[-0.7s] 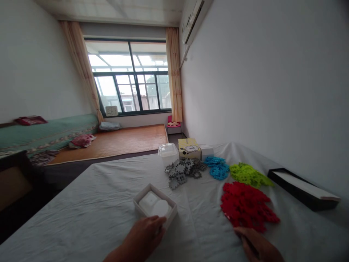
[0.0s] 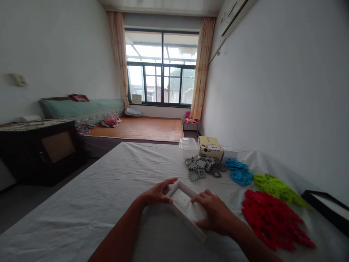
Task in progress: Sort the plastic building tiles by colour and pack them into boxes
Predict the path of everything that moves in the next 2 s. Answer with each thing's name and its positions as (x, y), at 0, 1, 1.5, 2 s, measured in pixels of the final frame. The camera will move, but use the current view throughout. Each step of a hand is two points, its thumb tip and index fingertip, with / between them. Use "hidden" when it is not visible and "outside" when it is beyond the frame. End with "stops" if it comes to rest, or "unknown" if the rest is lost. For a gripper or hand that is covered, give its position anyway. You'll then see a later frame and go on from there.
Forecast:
open white box: (188, 211) (191, 204) (191, 203) (192, 207)
white moulded plastic insert: (189, 207) (223, 203) stops
bunch of lime green tiles: (278, 189) (273, 184) (277, 186) hidden
left hand: (171, 204)/(177, 180) (176, 185)/(179, 183) stops
right hand: (200, 225)/(192, 204) (269, 188)/(268, 173) (276, 187)/(271, 178) unknown

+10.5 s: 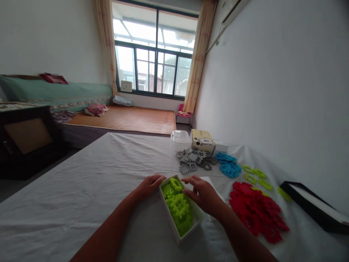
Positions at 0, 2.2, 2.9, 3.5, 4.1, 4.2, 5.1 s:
open white box: (181, 209) (175, 192) (175, 195) (178, 198) (181, 209) stops
small bunch of lime green tiles: (256, 177) (254, 173) (252, 173) (227, 178) (189, 185) (179, 193) (177, 199)
left hand: (165, 178)/(168, 184) (168, 175)/(169, 178) (165, 177)/(168, 178) (166, 177)/(169, 178) (164, 179)/(167, 184) (162, 178)/(167, 183) (165, 186)/(168, 186)
right hand: (187, 190)/(183, 182) (249, 176)/(246, 164) (254, 177)/(249, 171) unknown

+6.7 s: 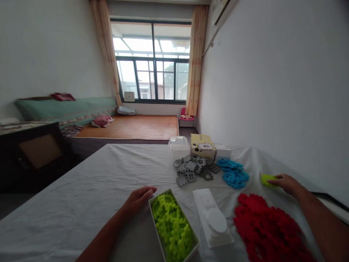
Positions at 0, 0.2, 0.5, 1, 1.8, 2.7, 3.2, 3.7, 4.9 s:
open white box: (173, 229) (173, 229) (173, 229) (173, 229) (173, 229) (173, 229) (173, 229) (173, 229) (230, 208)
white moulded plastic insert: (212, 217) (212, 217) (212, 217) (212, 217) (212, 217) (212, 217) (193, 206) (167, 230) (235, 195)
solid lime green tiles: hidden (240, 169) (179, 222) (175, 226) (168, 196) (166, 211) (166, 211) hidden hidden

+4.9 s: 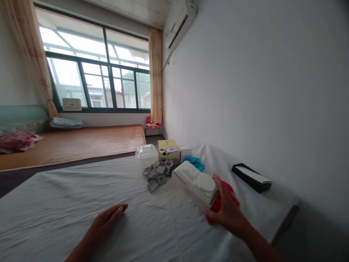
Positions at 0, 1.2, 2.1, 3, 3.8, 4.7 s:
open white box: (194, 191) (234, 180) stops
white moulded plastic insert: (196, 180) (232, 177) stops
white printed box lid: (185, 151) (185, 151) (185, 151) (185, 150) (148, 223) (179, 201)
white box base: hidden hidden hidden (186, 154) (146, 245) (149, 236)
left hand: (126, 208)/(130, 205) (126, 210)/(130, 208) (124, 210)/(130, 210) (124, 209)/(129, 210) (118, 245)/(128, 204) (119, 256)/(130, 228)
right hand: (204, 213)/(211, 180) (190, 181)/(186, 172) (156, 173)/(152, 168) (184, 154)/(189, 146) (169, 244)/(159, 211) (191, 216)/(191, 201)

